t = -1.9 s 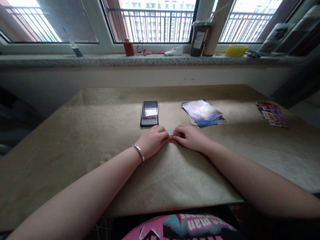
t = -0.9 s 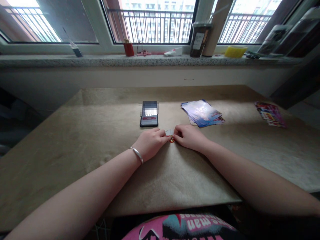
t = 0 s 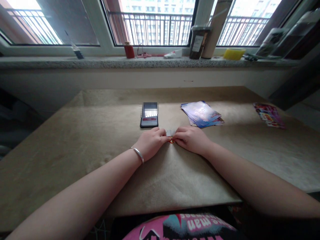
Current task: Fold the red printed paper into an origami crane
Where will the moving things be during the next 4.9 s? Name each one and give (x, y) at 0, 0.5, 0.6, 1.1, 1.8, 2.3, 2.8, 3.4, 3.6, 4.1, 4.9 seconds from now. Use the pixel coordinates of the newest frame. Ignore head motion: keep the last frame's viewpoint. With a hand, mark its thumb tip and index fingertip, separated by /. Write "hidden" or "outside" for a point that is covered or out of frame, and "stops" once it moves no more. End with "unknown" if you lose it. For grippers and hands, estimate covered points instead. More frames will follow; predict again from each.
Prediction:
left hand: (167, 141)/(169, 141) (165, 141)/(166, 141) (166, 141)/(167, 142) (164, 142)/(165, 143) (158, 143)/(165, 145) (158, 141)/(163, 144) (162, 142)/(169, 139) (164, 143)/(170, 140) (164, 144)/(170, 140) (167, 143)/(171, 139) (168, 142)/(166, 143)
right hand: (175, 140)/(173, 141) (176, 140)/(174, 142) (177, 140)/(175, 142) (178, 139)/(176, 141) (181, 141)/(178, 143) (182, 140)/(178, 142) (180, 136)/(174, 134) (180, 139)/(174, 137) (177, 140)/(174, 140) (176, 144)/(173, 143) (172, 144)/(171, 142)

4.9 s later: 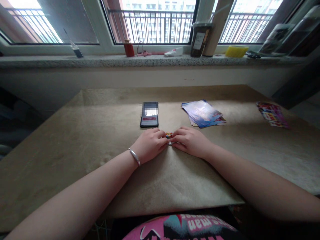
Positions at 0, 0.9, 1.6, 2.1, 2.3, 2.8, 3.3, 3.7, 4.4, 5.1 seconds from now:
left hand: (168, 143)/(167, 144) (167, 145)/(167, 145) (166, 145)/(168, 146) (165, 145)/(167, 145) (165, 145)/(169, 144) (165, 146)/(172, 144) (164, 146)/(169, 145) (164, 146)/(168, 145) (165, 146)/(167, 146) (161, 145)/(165, 146)
right hand: (173, 145)/(172, 143) (171, 146)/(172, 145) (171, 145)/(173, 146) (173, 143)/(174, 143) (174, 142)/(177, 144) (174, 141)/(176, 142) (175, 142)/(179, 142) (175, 141)/(179, 143) (176, 143)/(176, 146) (182, 144)/(182, 147)

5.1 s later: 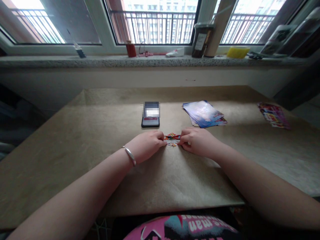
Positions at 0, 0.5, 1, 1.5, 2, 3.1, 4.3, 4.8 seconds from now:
left hand: (162, 144)/(166, 146) (160, 144)/(163, 147) (161, 142)/(165, 144) (167, 144)/(170, 132) (166, 141)/(169, 128) (164, 140)/(171, 130) (167, 143)/(170, 143) (165, 139)/(171, 138)
right hand: (182, 143)/(182, 147) (186, 144)/(184, 148) (180, 142)/(180, 137) (177, 141)/(175, 135) (177, 140)/(174, 129) (178, 138)/(177, 137) (179, 142)/(175, 144) (175, 142)/(170, 140)

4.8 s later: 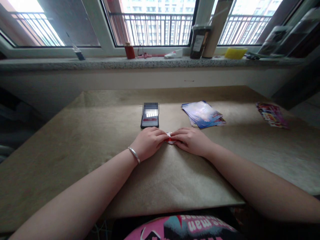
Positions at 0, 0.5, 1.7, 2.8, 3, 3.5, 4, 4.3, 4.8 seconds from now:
right hand: (174, 142)/(169, 140) (176, 140)/(174, 143) (172, 144)/(172, 143) (174, 140)/(175, 141) (174, 139)/(176, 140) (173, 138)/(176, 139) (174, 140)/(173, 141) stops

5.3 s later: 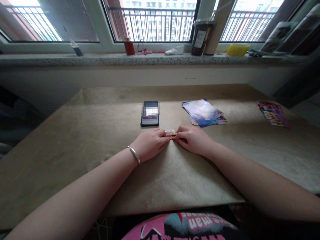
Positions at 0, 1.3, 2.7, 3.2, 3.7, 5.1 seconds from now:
left hand: (167, 142)/(170, 141) (165, 143)/(167, 142) (166, 143)/(163, 146) (161, 143)/(161, 146) (161, 143)/(162, 144) (165, 143)/(170, 140)
right hand: (176, 140)/(175, 141) (184, 139)/(180, 141) (183, 140)/(180, 142) (184, 140)/(181, 143) (184, 140)/(181, 143) (179, 137)/(173, 137)

